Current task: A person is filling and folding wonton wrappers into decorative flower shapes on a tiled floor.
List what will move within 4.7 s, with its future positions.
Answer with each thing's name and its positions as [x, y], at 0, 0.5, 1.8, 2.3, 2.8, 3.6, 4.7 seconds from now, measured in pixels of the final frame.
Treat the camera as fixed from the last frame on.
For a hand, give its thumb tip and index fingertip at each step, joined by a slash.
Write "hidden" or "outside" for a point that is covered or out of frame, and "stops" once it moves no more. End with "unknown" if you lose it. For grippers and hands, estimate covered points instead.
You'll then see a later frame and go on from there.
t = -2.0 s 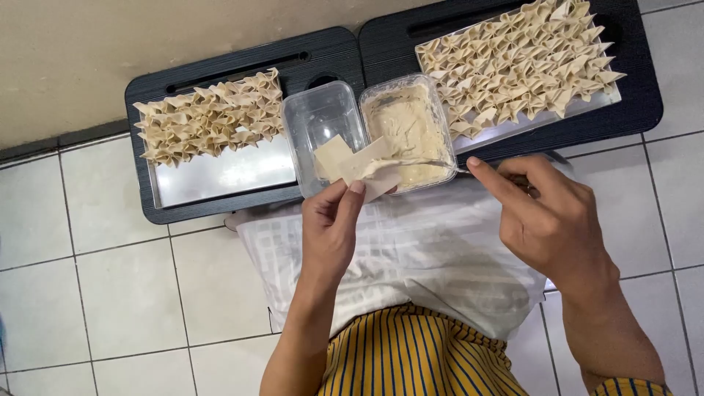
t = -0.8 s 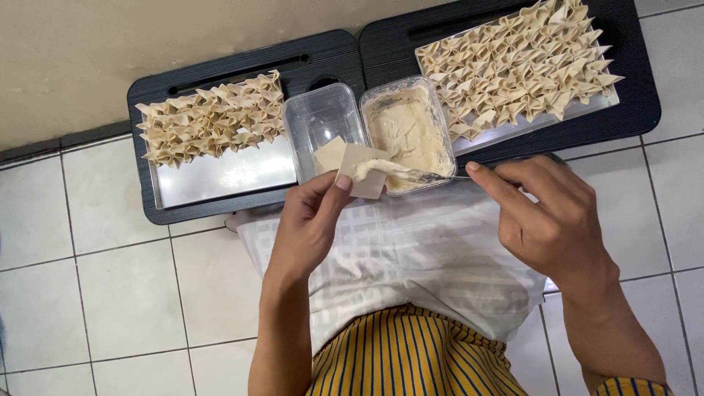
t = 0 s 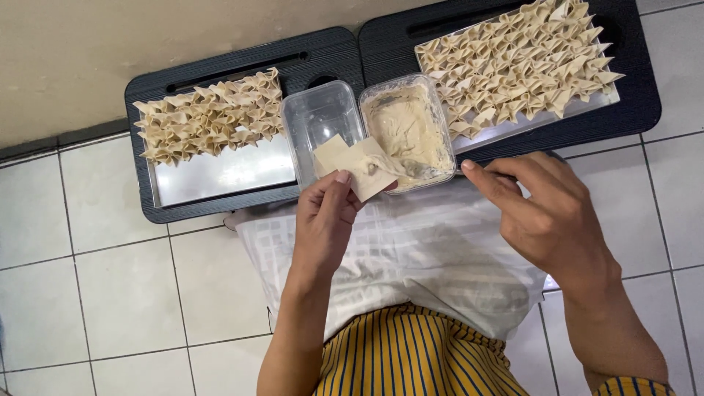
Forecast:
left hand: [343, 178]/[361, 192] [356, 191]/[374, 177] [351, 175]/[370, 199] [352, 173]/[368, 194] [348, 175]/[370, 191] [351, 177]/[378, 183] [349, 179]/[363, 205]
right hand: [512, 179]/[466, 166] [527, 172]/[484, 156] [528, 170]/[485, 160] [529, 181]/[482, 168] [530, 173]/[482, 164] [528, 178]/[485, 164] [526, 177]/[482, 168]

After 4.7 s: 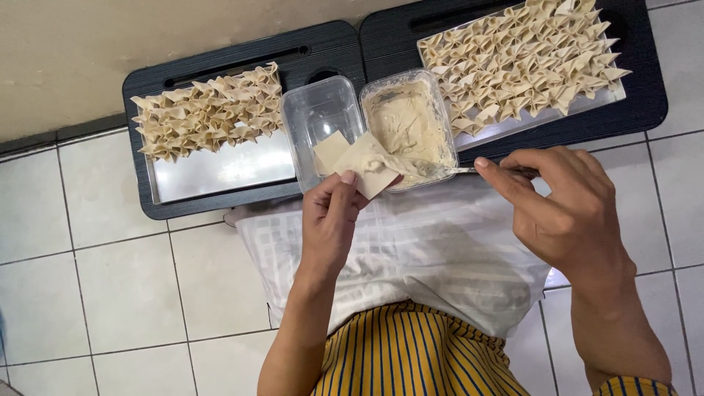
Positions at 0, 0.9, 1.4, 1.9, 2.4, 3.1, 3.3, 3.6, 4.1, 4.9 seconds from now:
metal spoon: [458, 171] [468, 168] [461, 166] [448, 169] [425, 173] [419, 159] [424, 159] [429, 158] [441, 137] [405, 157]
square wonton wrapper: [370, 165] [381, 174] [375, 168] [360, 162] [356, 163] [356, 169] [353, 167] [348, 161] [349, 166] [382, 185]
left hand: [346, 178]/[361, 204] [356, 177]/[381, 175] [352, 170]/[375, 170] [340, 169]/[360, 168] [335, 167]/[355, 170] [335, 173]/[353, 175] [330, 172]/[348, 167] [327, 169]/[346, 162] [325, 171]/[346, 172] [360, 192]/[377, 179]
right hand: [526, 176]/[482, 167] [536, 177]/[494, 163] [536, 174]/[490, 165] [528, 182]/[481, 163] [503, 184]/[456, 167] [486, 168]/[444, 150] [495, 166]/[454, 150] [506, 164]/[463, 152] [499, 149]/[469, 134] [401, 203]/[400, 198]

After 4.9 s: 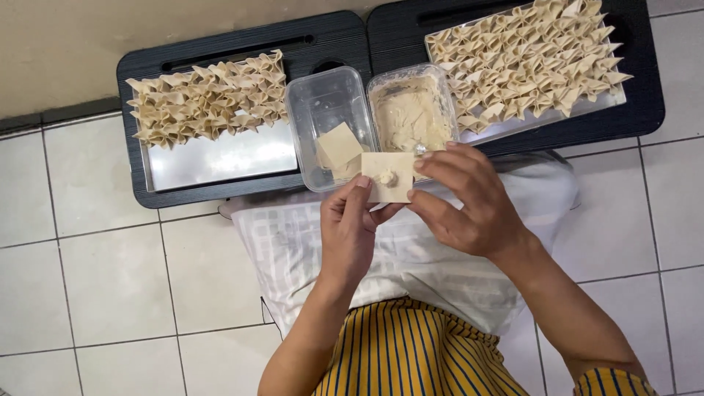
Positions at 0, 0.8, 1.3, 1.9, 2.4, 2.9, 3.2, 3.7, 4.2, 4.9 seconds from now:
square wonton wrapper: [387, 177] [395, 182] [394, 179] [395, 179] [401, 186] [394, 193] [395, 196] [394, 185] [403, 175] [391, 171]
left hand: [364, 183]/[381, 171] [402, 209]/[392, 173] [400, 191]/[398, 178] [396, 193]/[400, 177] [387, 199]/[397, 187] [393, 203]/[396, 195] [399, 206]/[397, 196] [394, 190]/[384, 192] [393, 188]/[392, 183] [383, 184]/[380, 179]
right hand: [407, 196]/[407, 191] [414, 182]/[420, 181] [410, 175]/[415, 177] [408, 170]/[416, 154] [415, 172]/[421, 150] [408, 187]/[413, 166] [406, 193]/[409, 175] [410, 183]/[411, 163] [409, 184]/[413, 157] [408, 181]/[418, 175]

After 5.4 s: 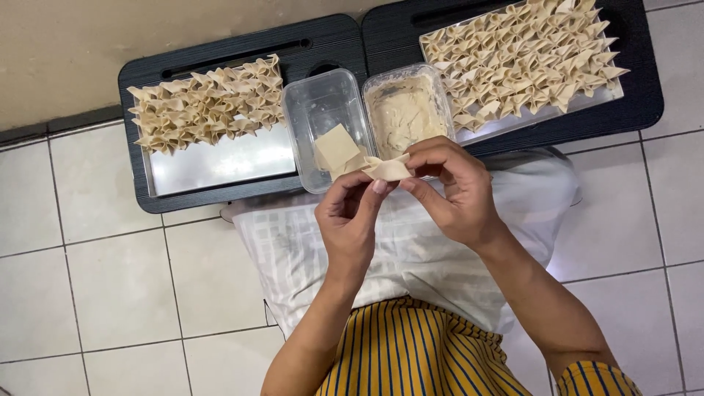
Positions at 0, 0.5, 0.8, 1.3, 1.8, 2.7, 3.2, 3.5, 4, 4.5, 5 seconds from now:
square wonton wrapper: [387, 169] [384, 173] [385, 173] [383, 174] [381, 168] [383, 166] [384, 169] [383, 176] [378, 187] [374, 195] [378, 200]
left hand: [383, 181]/[380, 177] [381, 185]/[379, 181] [382, 185]/[380, 181] [378, 184]/[377, 178] [379, 182]/[376, 176] [380, 179]/[381, 173] [378, 182]/[377, 177] [377, 187]/[376, 180] [376, 197]/[370, 187] [377, 203]/[368, 190] [380, 210]/[373, 198]
right hand: [402, 177]/[406, 167] [404, 179]/[402, 177] [405, 174]/[402, 181] [405, 173]/[402, 181] [399, 166]/[404, 165] [396, 165]/[402, 164] [395, 166]/[400, 149] [391, 175]/[398, 150] [384, 183]/[385, 162] [381, 191]/[383, 176] [382, 195]/[388, 177]

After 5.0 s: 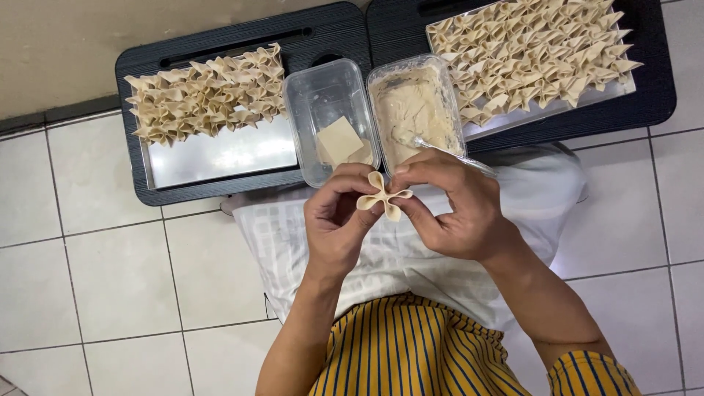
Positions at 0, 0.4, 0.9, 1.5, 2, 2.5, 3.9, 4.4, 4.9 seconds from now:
square wonton wrapper: [384, 196] [382, 198] [384, 201] [387, 200] [390, 199] [389, 204] [366, 198] [323, 165] [265, 153]
left hand: [386, 205]/[378, 194] [384, 206]/[374, 195] [384, 209]/[379, 199] [387, 208]/[382, 197] [387, 205]/[381, 195] [388, 206]/[385, 199] [351, 197]/[352, 182] [288, 189]/[297, 177] [245, 170]/[245, 158]
right hand: [388, 190]/[395, 172] [388, 192]/[392, 174] [391, 197]/[395, 176] [394, 195]/[402, 179] [397, 197]/[409, 175] [400, 202]/[409, 170] [372, 189]/[364, 184] [321, 157]/[316, 152] [253, 151]/[249, 145]

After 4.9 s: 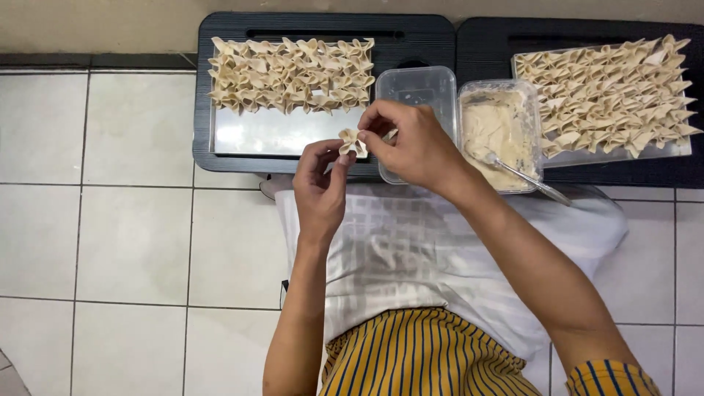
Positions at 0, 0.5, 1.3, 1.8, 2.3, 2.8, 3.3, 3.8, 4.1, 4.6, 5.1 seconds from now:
metal spoon: [519, 175] [519, 175] [519, 175] [519, 175] [519, 175] [519, 175] [519, 175] [519, 175] [519, 175] [532, 173] [526, 150]
square wonton wrapper: [352, 143] [341, 115] [348, 115] [359, 113] stops
square wonton wrapper: [424, 142] [424, 142] [424, 142] [424, 142] [424, 142] [436, 143] [420, 125] [408, 138] [407, 137] [431, 124] [440, 131]
left hand: [345, 154]/[346, 143] [332, 134]/[332, 119] [324, 125]/[331, 108] [322, 138]/[320, 133] [428, 160]/[429, 146] [447, 162]/[440, 139] [414, 122]/[422, 127] [390, 131]/[406, 122] [403, 137]/[407, 121] [435, 122]/[441, 116] [442, 129]/[452, 125]
right hand: [364, 137]/[362, 130] [353, 106]/[353, 112] [363, 100]/[362, 102] [413, 97]/[416, 90] [498, 174]/[506, 178] [513, 223]/[522, 226] [514, 226]/[521, 228] [506, 222]/[508, 227] [512, 222]/[514, 224] [557, 193]/[553, 176] [547, 142]/[549, 157]

